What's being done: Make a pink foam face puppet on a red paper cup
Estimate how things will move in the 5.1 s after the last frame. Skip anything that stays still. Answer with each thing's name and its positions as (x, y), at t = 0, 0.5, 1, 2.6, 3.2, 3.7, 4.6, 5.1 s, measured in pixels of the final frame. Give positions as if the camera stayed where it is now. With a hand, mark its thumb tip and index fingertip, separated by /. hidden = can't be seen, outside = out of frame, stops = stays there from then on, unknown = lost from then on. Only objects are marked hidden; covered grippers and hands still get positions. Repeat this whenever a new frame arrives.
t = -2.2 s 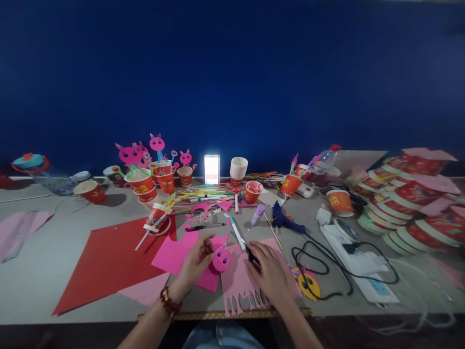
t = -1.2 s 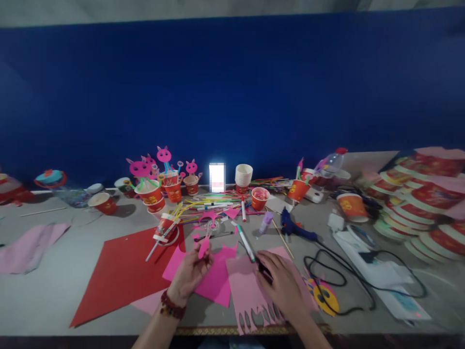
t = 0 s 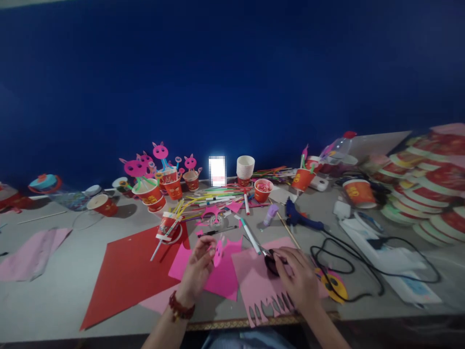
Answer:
pink foam face cutout: (219, 252) (239, 259) (249, 258) (246, 251) (244, 251) (249, 248) (250, 255) (249, 255)
red paper cup with yellow straws: (168, 227) (168, 227) (168, 227) (168, 227) (171, 226) (200, 258) (205, 258) (207, 261)
magenta foam sheet: (211, 269) (211, 269) (211, 269) (186, 273) (195, 282) stops
light pink sheet with cut-out edge: (265, 282) (265, 282) (265, 282) (273, 271) (280, 272) stops
black-handled scissors: (266, 255) (276, 248) stops
left hand: (214, 249)/(213, 242) (229, 260)/(230, 257) (232, 271)/(236, 260) (240, 311)/(247, 280) (173, 231)/(163, 221) (205, 269)/(194, 248) stops
right hand: (277, 259)/(272, 255) (261, 272)/(260, 276) (255, 259)/(258, 268) (255, 249)/(258, 256) (253, 249)/(254, 256) (256, 249)/(256, 255) (257, 251)/(252, 245) (270, 243)/(266, 239)

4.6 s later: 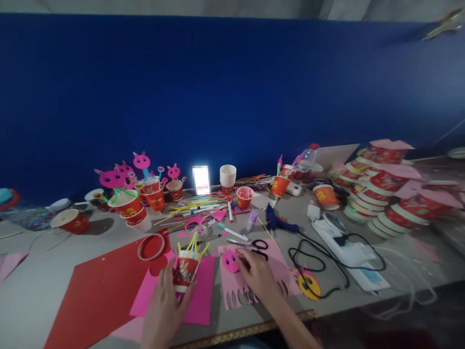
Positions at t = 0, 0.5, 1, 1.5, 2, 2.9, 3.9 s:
roll of double-sided tape: (151, 247) (151, 247) (151, 247) (150, 248) (204, 260) (212, 259) (216, 268)
left hand: (189, 283)/(172, 258) (190, 283)/(175, 258) (184, 279)/(173, 258) (149, 257)/(153, 256) (204, 280)/(207, 283) (213, 280)/(220, 280) (210, 280)/(214, 284)
right hand: (239, 258)/(235, 251) (251, 248)/(247, 244) (229, 246)/(227, 249) (222, 260)/(218, 262) (220, 277)/(216, 259) (234, 267)/(235, 272) (235, 283)/(237, 289)

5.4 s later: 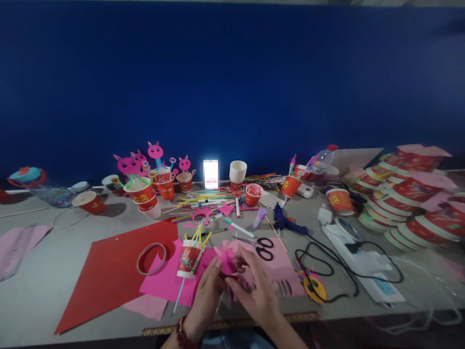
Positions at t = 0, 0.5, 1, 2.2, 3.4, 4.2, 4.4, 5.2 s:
right hand: (235, 274)/(236, 251) (238, 266)/(238, 271) (238, 264)/(240, 270) (237, 264)/(236, 267) (238, 261)/(241, 267) (237, 261)/(245, 273) (238, 260)/(244, 270) (236, 267)/(231, 268)

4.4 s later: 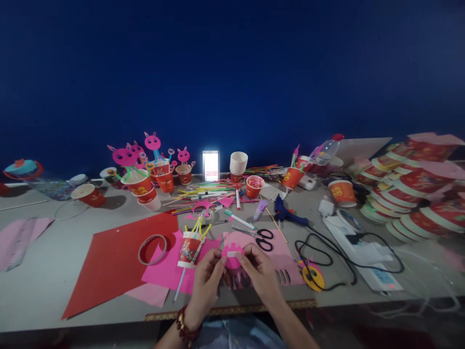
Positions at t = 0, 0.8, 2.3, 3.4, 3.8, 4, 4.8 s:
small white tape strip: (233, 254) hidden hidden hidden hidden hidden (260, 238)
left hand: (227, 257)/(227, 262) (224, 266)/(228, 260) (226, 268)/(232, 267) (226, 267)/(231, 268) (226, 268)/(232, 267) (226, 268)/(232, 266) (220, 258)/(221, 266)
right hand: (238, 252)/(244, 261) (236, 259)/(231, 260) (237, 260)/(232, 265) (237, 261)/(231, 263) (237, 261)/(231, 264) (238, 260)/(233, 266) (266, 244)/(261, 243)

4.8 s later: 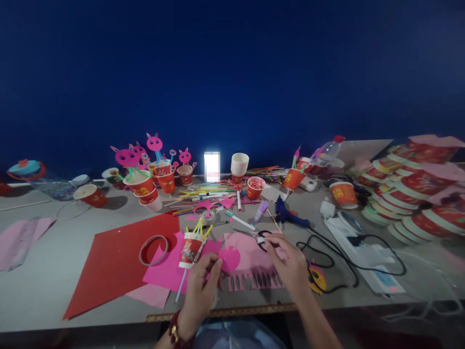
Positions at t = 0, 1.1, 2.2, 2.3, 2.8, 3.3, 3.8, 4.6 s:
pink foam face cutout: (230, 259) (227, 263) (222, 263) (222, 263) (224, 260) (229, 261) (228, 261) (216, 252)
left hand: (222, 259)/(222, 268) (215, 262)/(222, 261) (214, 265)/(215, 265) (214, 266)/(215, 264) (218, 271)/(220, 257) (226, 271)/(227, 259) (226, 269)/(228, 265) (211, 275)/(217, 252)
right hand: (267, 245)/(262, 244) (236, 257)/(241, 267) (232, 256)/(234, 265) (231, 256)/(235, 266) (235, 256)/(237, 267) (240, 259)/(243, 270) (245, 247)/(245, 256) (235, 202)/(232, 197)

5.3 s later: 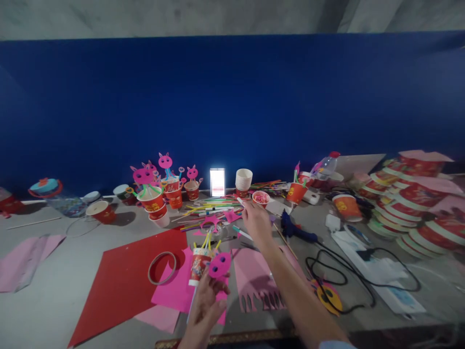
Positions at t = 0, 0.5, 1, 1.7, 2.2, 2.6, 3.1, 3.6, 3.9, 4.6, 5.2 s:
pink foam face cutout: (219, 265) (230, 254) (242, 258) (240, 262) (240, 266) stops
white marker with red end: (241, 203) (258, 271) (269, 280) (295, 275) (277, 279) stops
left hand: (221, 296)/(216, 265) (240, 280)/(241, 270) (250, 298)/(240, 263) (237, 276)/(241, 269) (235, 275)/(241, 275) (234, 275)/(239, 281) (235, 276)/(239, 283) (235, 275)/(237, 291) stops
right hand: (247, 208)/(242, 203) (255, 265)/(253, 258) (253, 270)/(259, 290) (273, 265)/(272, 265) (257, 267)/(257, 272) (254, 268)/(254, 273) stops

